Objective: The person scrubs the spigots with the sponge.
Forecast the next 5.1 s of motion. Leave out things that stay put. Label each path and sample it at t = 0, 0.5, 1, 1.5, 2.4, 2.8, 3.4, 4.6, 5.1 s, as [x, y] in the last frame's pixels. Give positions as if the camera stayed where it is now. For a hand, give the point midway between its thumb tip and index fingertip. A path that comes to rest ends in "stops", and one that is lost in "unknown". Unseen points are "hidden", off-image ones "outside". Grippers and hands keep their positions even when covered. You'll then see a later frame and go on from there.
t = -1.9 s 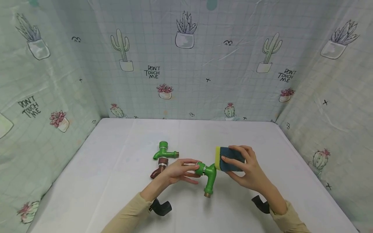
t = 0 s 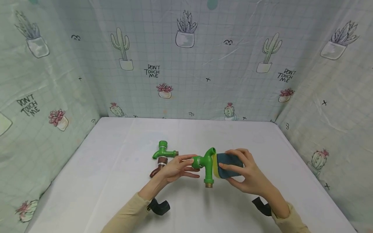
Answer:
green spigot: [207, 164] [209, 161] [204, 171] [200, 174] [200, 169] [197, 168] [199, 169] [199, 182] [203, 183]
yellow and blue sponge: [228, 165] [228, 164] [221, 169] [218, 169] [225, 167] [221, 165] [217, 164] [211, 171] [212, 167]
left hand: [196, 160] [198, 159] [203, 165] [201, 168] [197, 166] [195, 165] [196, 165] [196, 159] [197, 160]
right hand: [222, 173] [222, 172] [214, 177] [211, 178] [219, 173] [214, 173] [209, 172] [203, 179] [206, 176]

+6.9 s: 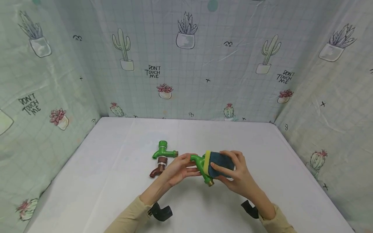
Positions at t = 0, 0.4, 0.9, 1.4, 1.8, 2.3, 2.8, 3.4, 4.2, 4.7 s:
green spigot: [202, 167] [201, 167] [198, 164] [197, 162] [197, 164] [198, 167] [199, 170] [203, 177] stops
yellow and blue sponge: [219, 164] [219, 162] [225, 158] [224, 161] [226, 161] [223, 161] [218, 164] [211, 158] [213, 161] [215, 160]
left hand: [194, 156] [193, 157] [189, 153] [193, 158] [195, 160] [196, 165] [198, 170] [201, 174] [202, 175] [200, 166]
right hand: [212, 172] [212, 171] [216, 166] [217, 167] [219, 168] [217, 167] [211, 169] [204, 166] [208, 169] [208, 169]

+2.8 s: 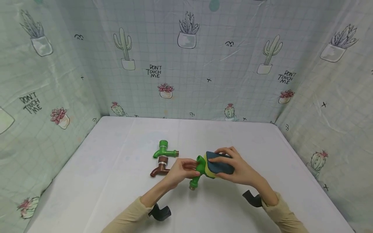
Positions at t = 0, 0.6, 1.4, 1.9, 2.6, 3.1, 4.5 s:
green spigot: [200, 170] [204, 176] [205, 178] [203, 176] [205, 180] [203, 178] [199, 160]
yellow and blue sponge: [219, 164] [212, 158] [214, 161] [216, 160] [214, 166] [214, 169] [221, 166]
left hand: [199, 170] [202, 174] [202, 175] [201, 166] [198, 159] [197, 160] [192, 156]
right hand: [212, 169] [205, 166] [209, 169] [209, 169] [208, 174] [206, 176] [212, 171]

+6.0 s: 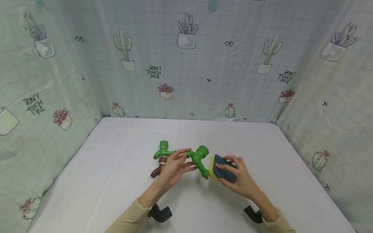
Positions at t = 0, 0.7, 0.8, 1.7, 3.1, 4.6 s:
yellow and blue sponge: [223, 169] [226, 173] [226, 173] [227, 173] [228, 171] [234, 160]
left hand: [189, 152] [187, 156] [186, 155] [185, 154] [184, 156] [170, 162]
right hand: [216, 174] [219, 178] [220, 179] [221, 179] [221, 176] [229, 163]

